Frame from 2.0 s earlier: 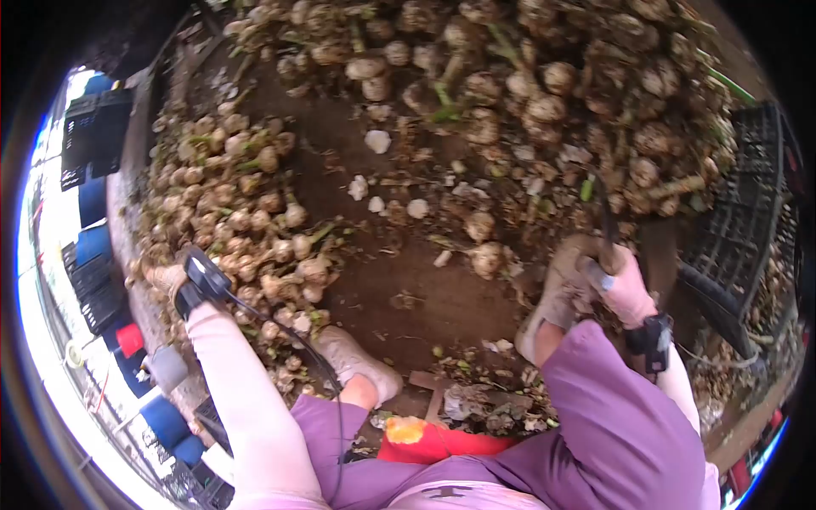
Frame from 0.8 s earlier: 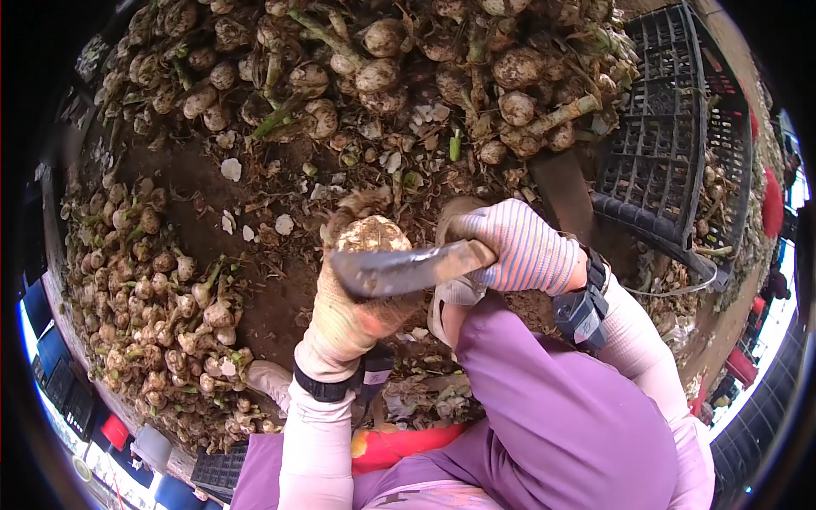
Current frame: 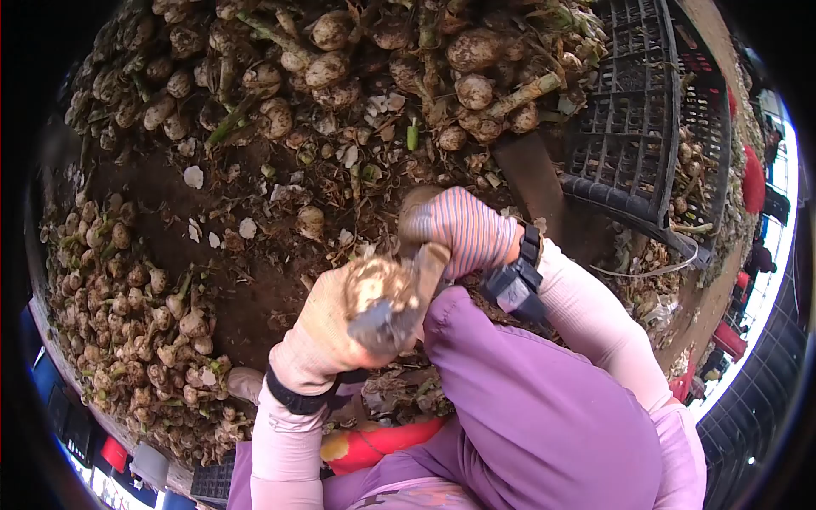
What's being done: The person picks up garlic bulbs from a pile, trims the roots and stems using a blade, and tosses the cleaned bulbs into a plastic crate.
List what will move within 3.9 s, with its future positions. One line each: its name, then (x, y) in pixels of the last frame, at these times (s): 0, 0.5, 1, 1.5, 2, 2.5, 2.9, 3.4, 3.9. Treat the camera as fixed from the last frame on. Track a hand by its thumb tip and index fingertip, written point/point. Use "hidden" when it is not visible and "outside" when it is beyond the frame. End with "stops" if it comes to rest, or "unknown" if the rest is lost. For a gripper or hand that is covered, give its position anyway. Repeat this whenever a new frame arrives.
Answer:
curved knife with wooden handle: (405, 300) (420, 190) (449, 174) (429, 187) (332, 292) (370, 233) (435, 205) (385, 221) (429, 163)
garlic bulb: (376, 288) (311, 249) (113, 323) hidden hidden hidden hidden hidden hidden
garlic bulb: (310, 223) (310, 223) (310, 223) (296, 230) (324, 247) (372, 317) (281, 266) (303, 274) (167, 248)
left hand: (416, 334)/(408, 292) (321, 280)/(297, 195) (124, 307)/(120, 257) (305, 254)/(275, 215) (295, 261)/(325, 228) (395, 349)/(384, 287) (259, 268)/(286, 220) (279, 263)/(299, 242) (171, 251)/(162, 223)
right hand: (432, 262)/(421, 238) (434, 234)/(430, 210) (432, 230)/(434, 232) (423, 233)/(424, 225) (411, 265)/(388, 239) (430, 237)/(425, 223) (419, 238)/(420, 236) (393, 259)/(390, 242) (418, 232)/(419, 232)

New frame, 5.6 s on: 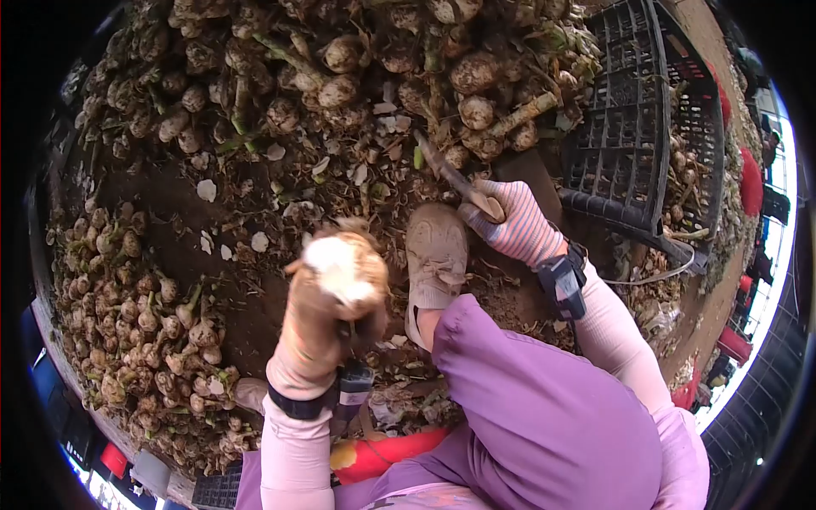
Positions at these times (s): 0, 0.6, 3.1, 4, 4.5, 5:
curved knife with wooden handle: (454, 177) (418, 207) (447, 204) (480, 161) (446, 174) (363, 279)
garlic bulb: (344, 270) (222, 299) hidden hidden hidden hidden
garlic bulb: (282, 115) (282, 115) (376, 280) (94, 338) hidden hidden
garlic bulb: (337, 92) (337, 92) (337, 92) (337, 92) (320, 144) (345, 231)
left hand: (346, 273)/(370, 246) (204, 274)/(211, 255) (356, 261)/(375, 253) (92, 357)/(74, 302) (338, 164)/(316, 116) (367, 257)/(349, 206)
right hand: (465, 216)/(465, 205) (416, 268)/(416, 268) (467, 224)/(471, 206) (458, 242)/(464, 244) (449, 228)/(449, 226) (433, 269)/(424, 235)

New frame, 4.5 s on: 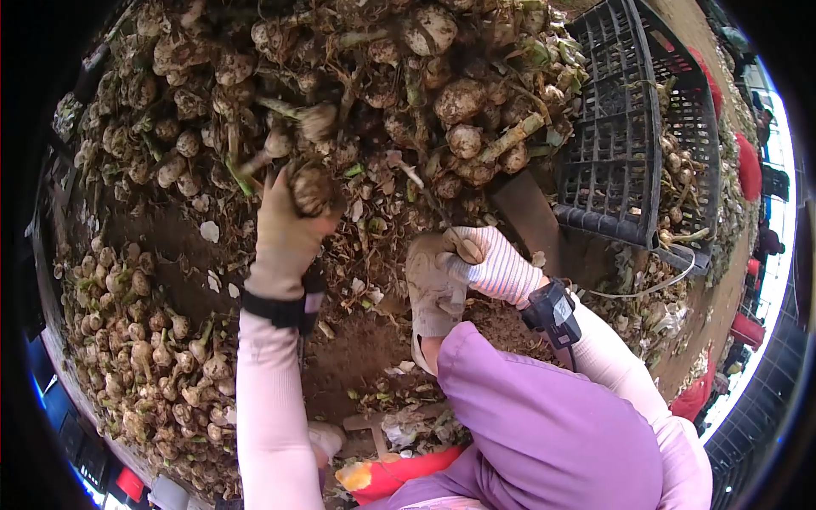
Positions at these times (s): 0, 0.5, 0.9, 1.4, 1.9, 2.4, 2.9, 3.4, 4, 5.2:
curved knife with wooden handle: (437, 208) (363, 319) (396, 339) (426, 225) (439, 232) (426, 230) (412, 250) (418, 253) (390, 278) (424, 230)
garlic bulb: (312, 189) (340, 283) (377, 305) (336, 318) (133, 402) hidden hidden hidden hidden hidden
garlic bulb: (318, 121) (318, 121) (318, 121) (318, 121) (318, 121) (274, 204) (306, 307) (354, 276) (351, 289) (167, 428)
left hand: (332, 206)/(306, 161) (363, 304)/(342, 256) (384, 315)/(385, 289) (330, 319)/(347, 280) (142, 430)/(137, 397) (292, 214)/(282, 186) (334, 306)/(332, 269) (325, 315)/(317, 269) (361, 321)/(334, 264) (167, 389)/(148, 373)
right hand: (443, 262)/(444, 259) (430, 305)/(418, 273) (434, 306)/(425, 277) (436, 277)/(436, 267) (436, 296)/(436, 296) (429, 285)/(427, 280) (444, 272)/(437, 255) (429, 293)/(428, 283) (446, 300)/(431, 275) (441, 265)/(442, 248)

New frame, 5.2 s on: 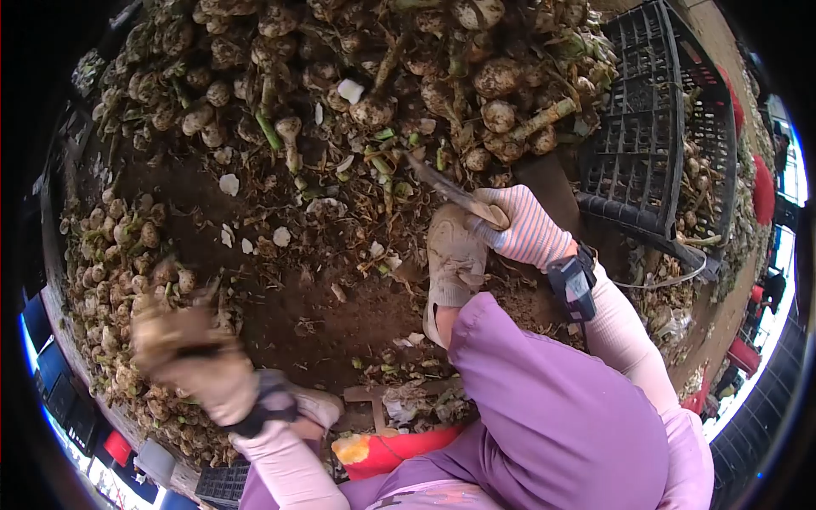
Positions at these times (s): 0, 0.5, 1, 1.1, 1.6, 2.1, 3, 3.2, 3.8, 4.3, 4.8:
curved knife with wooden handle: (455, 194) (436, 211) (382, 257) (371, 270) (393, 297) (462, 192) (471, 185) (475, 183) (475, 198) (393, 261) (422, 303)
small garlic bulb: (288, 127) (289, 127) (332, 221) (347, 237) (389, 259) (337, 235) hidden hidden hidden hidden hidden
garlic bulb: (372, 112) (372, 112) (372, 112) (372, 112) (372, 112) (372, 112) (372, 112) (369, 101) (364, 127) (379, 216) (410, 268)
left hand: (168, 332)/(149, 315) (294, 150)/(266, 116) (369, 261)/(331, 201) (381, 272)/(346, 218) (362, 240)/(393, 240) (314, 257)/(327, 222) (332, 106)/(323, 81) (374, 110)/(341, 88) (350, 147)/(352, 101) (408, 245)/(392, 203) (450, 312)/(423, 245)
right hand: (470, 229)/(470, 214) (463, 244)/(451, 224) (446, 255)/(437, 231) (443, 267)/(425, 230) (450, 281)/(437, 248) (468, 235)/(468, 226) (461, 243)/(462, 244) (469, 241)/(467, 235) (469, 241)/(465, 226) (455, 264)/(454, 234) (460, 262)/(451, 241)

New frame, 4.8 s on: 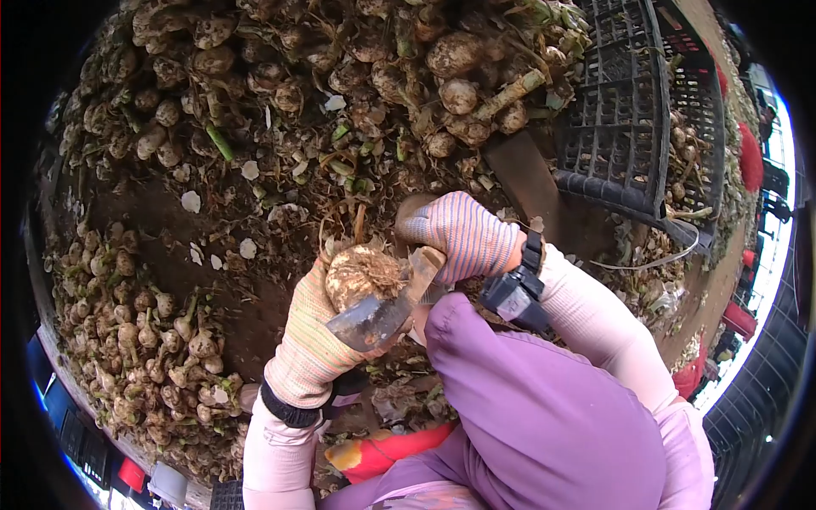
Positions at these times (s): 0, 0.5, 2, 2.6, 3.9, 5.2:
curved knife with wooden handle: (389, 310) (397, 207) (410, 166) (382, 193) (395, 207) (410, 177)
garlic bulb: (366, 279) (313, 325) hidden hidden hidden hidden
garlic bulb: hidden hidden (197, 120) (288, 234) (361, 365) hidden
left hand: (413, 325)/(379, 251) (354, 380)/(327, 299) (213, 150)/(194, 137) (311, 276)/(290, 226) (355, 367)/(372, 321) (227, 67)/(230, 65)
right hand: (426, 262)/(414, 240) (428, 229)/(426, 211) (413, 227)/(415, 225) (401, 237)/(405, 223) (442, 226)/(431, 205) (401, 241)/(413, 244)

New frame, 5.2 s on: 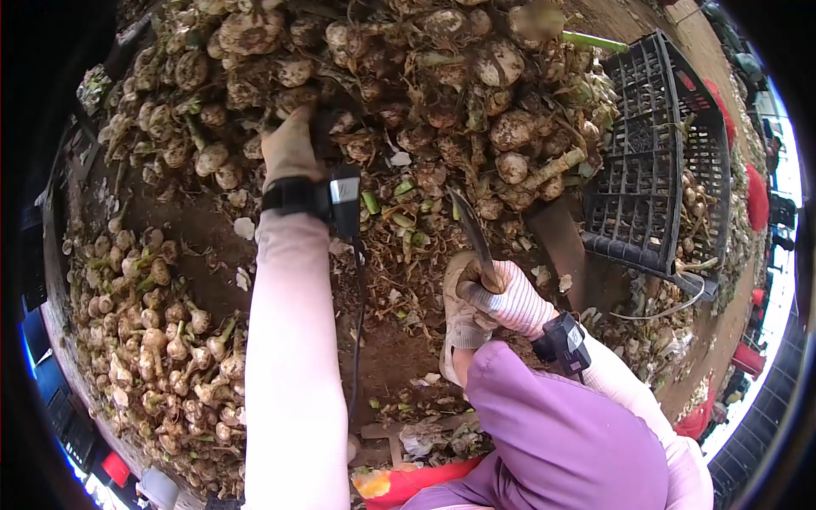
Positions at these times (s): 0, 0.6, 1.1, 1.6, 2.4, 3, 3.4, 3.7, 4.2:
curved knife with wooden handle: (474, 238) (408, 322) (433, 357) (451, 262) (474, 244) (455, 250) (436, 262) (447, 255) (491, 227)
large garlic bulb: (303, 112) (371, 290) (420, 326) (397, 380) (163, 400) hidden hidden hidden hidden
garlic bulb with green stem: hidden (232, 312) (232, 312) (232, 312) (232, 312) (212, 321) (128, 494) hidden hidden
garlic bulb with green stem: (212, 158) (212, 158) (212, 158) (212, 158) (212, 158) (212, 158) (212, 158) (212, 158) (254, 173)
left hand: (310, 107)/(308, 104) (411, 334)/(391, 290) (455, 358)/(435, 312) (375, 379)/(403, 344) (150, 417)/(158, 388) (237, 316)/(227, 299) (148, 486)/(138, 479) (152, 232)/(156, 224) (270, 162)/(263, 153)
right hand: (463, 293)/(472, 296) (469, 320)/(454, 286) (469, 312)/(459, 292) (480, 278)/(478, 259) (472, 305)/(462, 294) (445, 306)/(449, 307) (438, 315)/(436, 312) (443, 305)/(441, 303) (484, 271)/(483, 273)

